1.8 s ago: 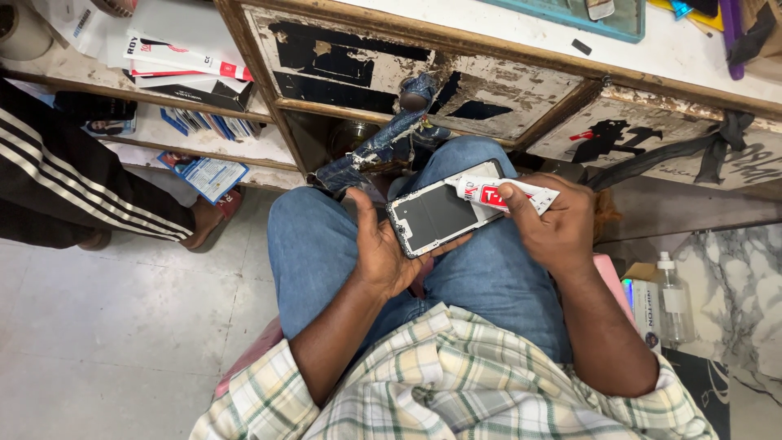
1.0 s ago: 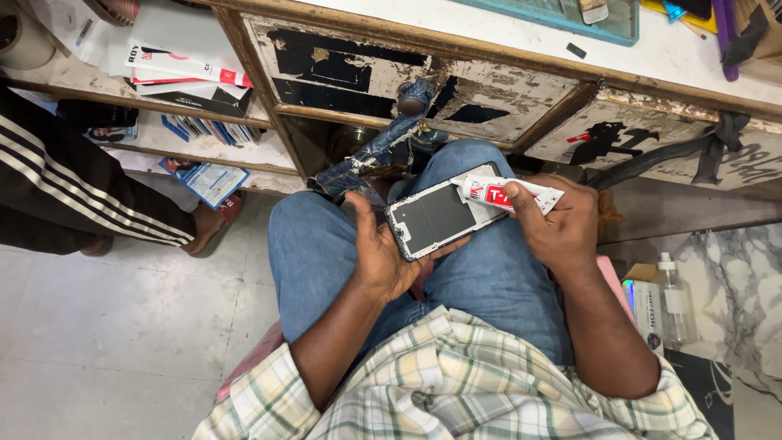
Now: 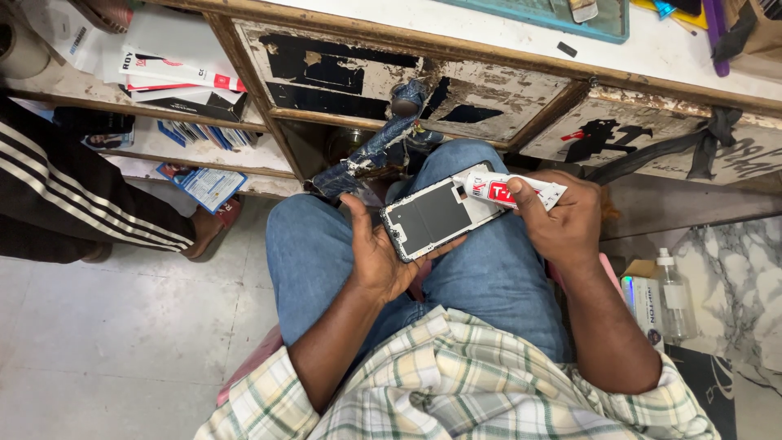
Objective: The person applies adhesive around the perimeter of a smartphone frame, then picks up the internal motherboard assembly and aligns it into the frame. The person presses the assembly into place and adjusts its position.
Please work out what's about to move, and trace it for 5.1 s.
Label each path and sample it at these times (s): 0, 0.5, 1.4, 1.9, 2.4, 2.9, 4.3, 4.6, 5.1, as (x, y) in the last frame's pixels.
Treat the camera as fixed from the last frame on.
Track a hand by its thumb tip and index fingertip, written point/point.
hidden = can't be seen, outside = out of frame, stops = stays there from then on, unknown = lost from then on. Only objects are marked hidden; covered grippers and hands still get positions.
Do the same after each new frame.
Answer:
white and red glue tube: (508, 192) (512, 189) (522, 193) (513, 193) (516, 191) (517, 190) (520, 188) stops
right hand: (512, 181)/(515, 184) (516, 181)/(518, 183) (529, 184)/(528, 186) (519, 186)/(516, 185) (521, 181)/(516, 183) (523, 180)/(518, 182) (525, 177)/(522, 182) stops

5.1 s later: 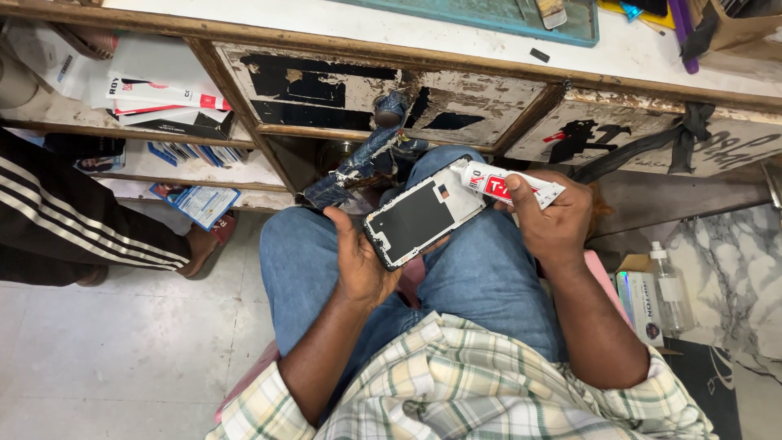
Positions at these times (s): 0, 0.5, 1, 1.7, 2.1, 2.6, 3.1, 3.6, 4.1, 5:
white and red glue tube: (506, 188) (510, 184) (513, 182) (519, 179) (521, 178) (520, 178) (522, 181) (579, 141) (554, 146) (541, 157)
left hand: (327, 211)/(415, 204) (327, 212)/(414, 202) (327, 211)/(414, 202) (327, 210)/(416, 198) (332, 210)/(416, 199) (335, 212)/(412, 198) (337, 211)/(412, 196) (323, 205)/(411, 187) (323, 206)/(416, 188) (324, 210)/(424, 190)
right hand: (511, 177)/(508, 181) (515, 174)/(511, 178) (519, 171)/(514, 177) (525, 169)/(518, 174) (526, 167)/(519, 172) (526, 165)/(519, 173) (529, 169)/(522, 173) (578, 160)/(568, 145) (554, 158)/(546, 143) (543, 165)/(535, 155)

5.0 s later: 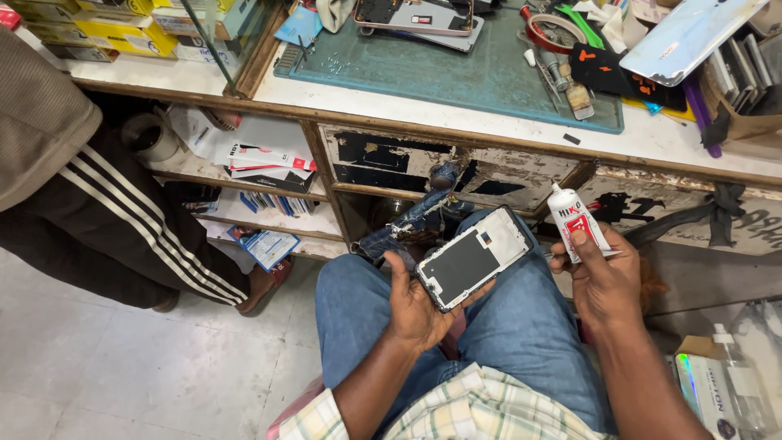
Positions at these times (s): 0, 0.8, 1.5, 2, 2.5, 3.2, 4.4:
smartphone frame: (474, 258) (477, 262) (483, 260) (491, 264) (491, 277) (481, 290) (478, 293)
white and red glue tube: (577, 225) (572, 226) (579, 219) (584, 214) (575, 215) (551, 228) (507, 263)
left hand: (385, 256)/(470, 247) (390, 254)/(474, 249) (394, 258)/(481, 248) (415, 253)/(496, 258) (426, 257)/(496, 252) (435, 257)/(498, 250) (441, 270)/(492, 272)
right hand: (579, 232)/(572, 223) (575, 233)/(567, 227) (583, 228)/(572, 222) (590, 224)/(579, 217) (578, 223)/(567, 215) (555, 232)/(549, 222) (510, 263)/(510, 265)

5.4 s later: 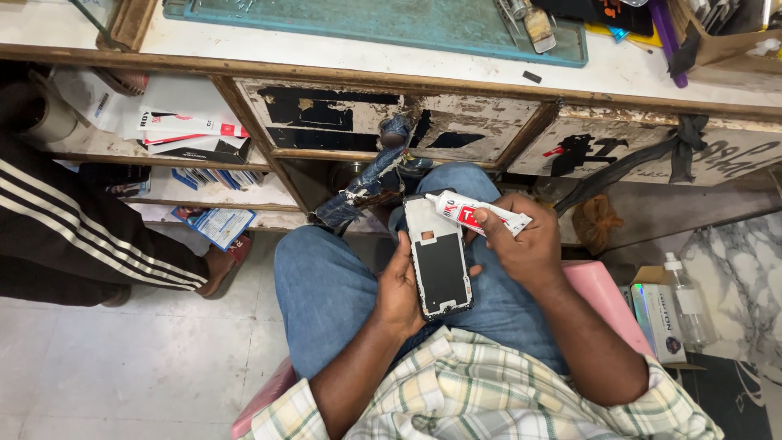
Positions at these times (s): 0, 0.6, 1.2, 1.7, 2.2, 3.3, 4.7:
white and red glue tube: (477, 215) (484, 211) (486, 210) (489, 210) (490, 209) (494, 207) (497, 206)
left hand: (397, 233)/(452, 230) (393, 230)/(448, 220) (391, 228)/(449, 217) (389, 227)/(445, 215) (390, 227)/(448, 213) (387, 225)/(440, 205) (387, 224)/(437, 200)
right hand: (479, 213)/(484, 226) (489, 207)/(491, 218) (491, 206)/(495, 219) (492, 205)/(496, 218) (493, 203)/(497, 216) (495, 200)/(499, 214) (499, 199)/(502, 212)

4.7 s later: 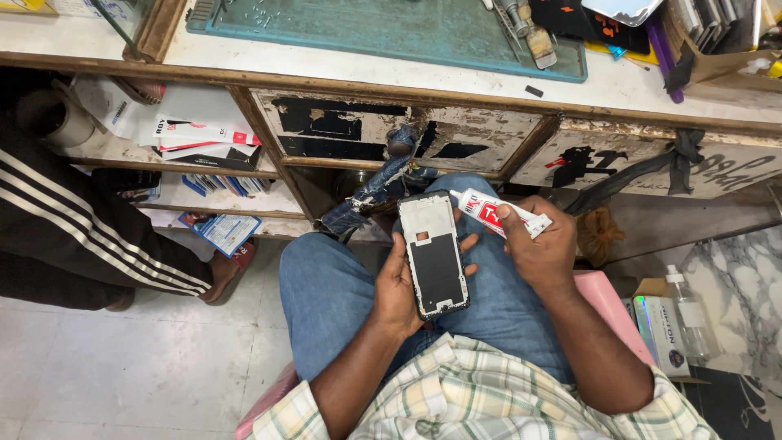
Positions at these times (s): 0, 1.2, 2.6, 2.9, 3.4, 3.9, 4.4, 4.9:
smartphone frame: (433, 255) (418, 247) (437, 262) (449, 268) (452, 271) stops
white and red glue tube: (500, 215) (457, 222) (477, 252) (487, 262) (489, 266) (488, 267) (489, 271) (494, 272)
small white glue cap: hidden outside outside (487, 172) (487, 188) (485, 190) (486, 199) (483, 216)
left hand: (393, 231)/(441, 209) (343, 222)/(447, 218) (362, 236)/(462, 244) (383, 242)/(473, 255) (389, 243)/(475, 263) (384, 240)/(474, 258) (390, 241)/(476, 263) (386, 241)/(479, 264)
right hand: (502, 209)/(504, 222) (456, 237)/(444, 224) (488, 7)/outside (492, 174)/(487, 168) (493, 188)/(485, 185) (491, 191)/(482, 186) (488, 202)/(479, 198) (488, 227)/(478, 219)

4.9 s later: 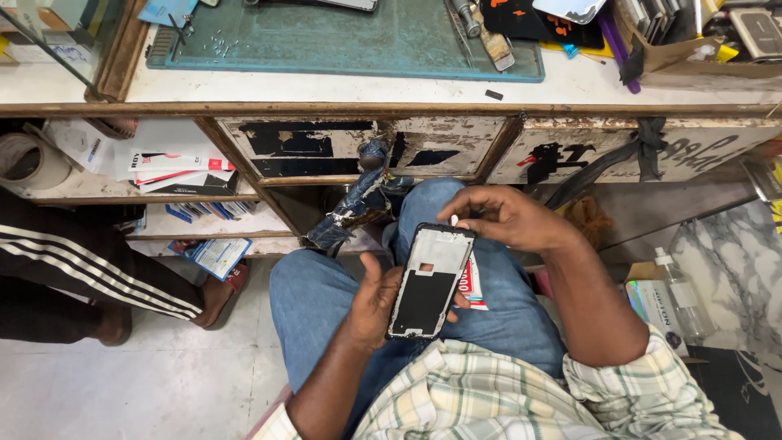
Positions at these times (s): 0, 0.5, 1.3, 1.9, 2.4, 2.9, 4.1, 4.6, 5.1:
smartphone frame: (431, 280) (434, 282) (433, 278) (408, 264) (408, 265) (406, 271) (407, 279) (405, 241) (393, 250)
white and red glue tube: (470, 275) (471, 277) (470, 268) (478, 217) hidden hidden hidden hidden hidden
left hand: (361, 254)/(456, 268) (365, 256)/(458, 270) (363, 252)/(455, 264) (330, 246)/(434, 229) (334, 236)/(431, 227) (328, 238)/(434, 234) (285, 253)/(401, 225) (395, 301)/(375, 201) (386, 291)/(373, 207)
right hand: (463, 230)/(453, 223) (452, 224)/(460, 223) (456, 218)/(456, 222) (501, 184)/(505, 184) unknown

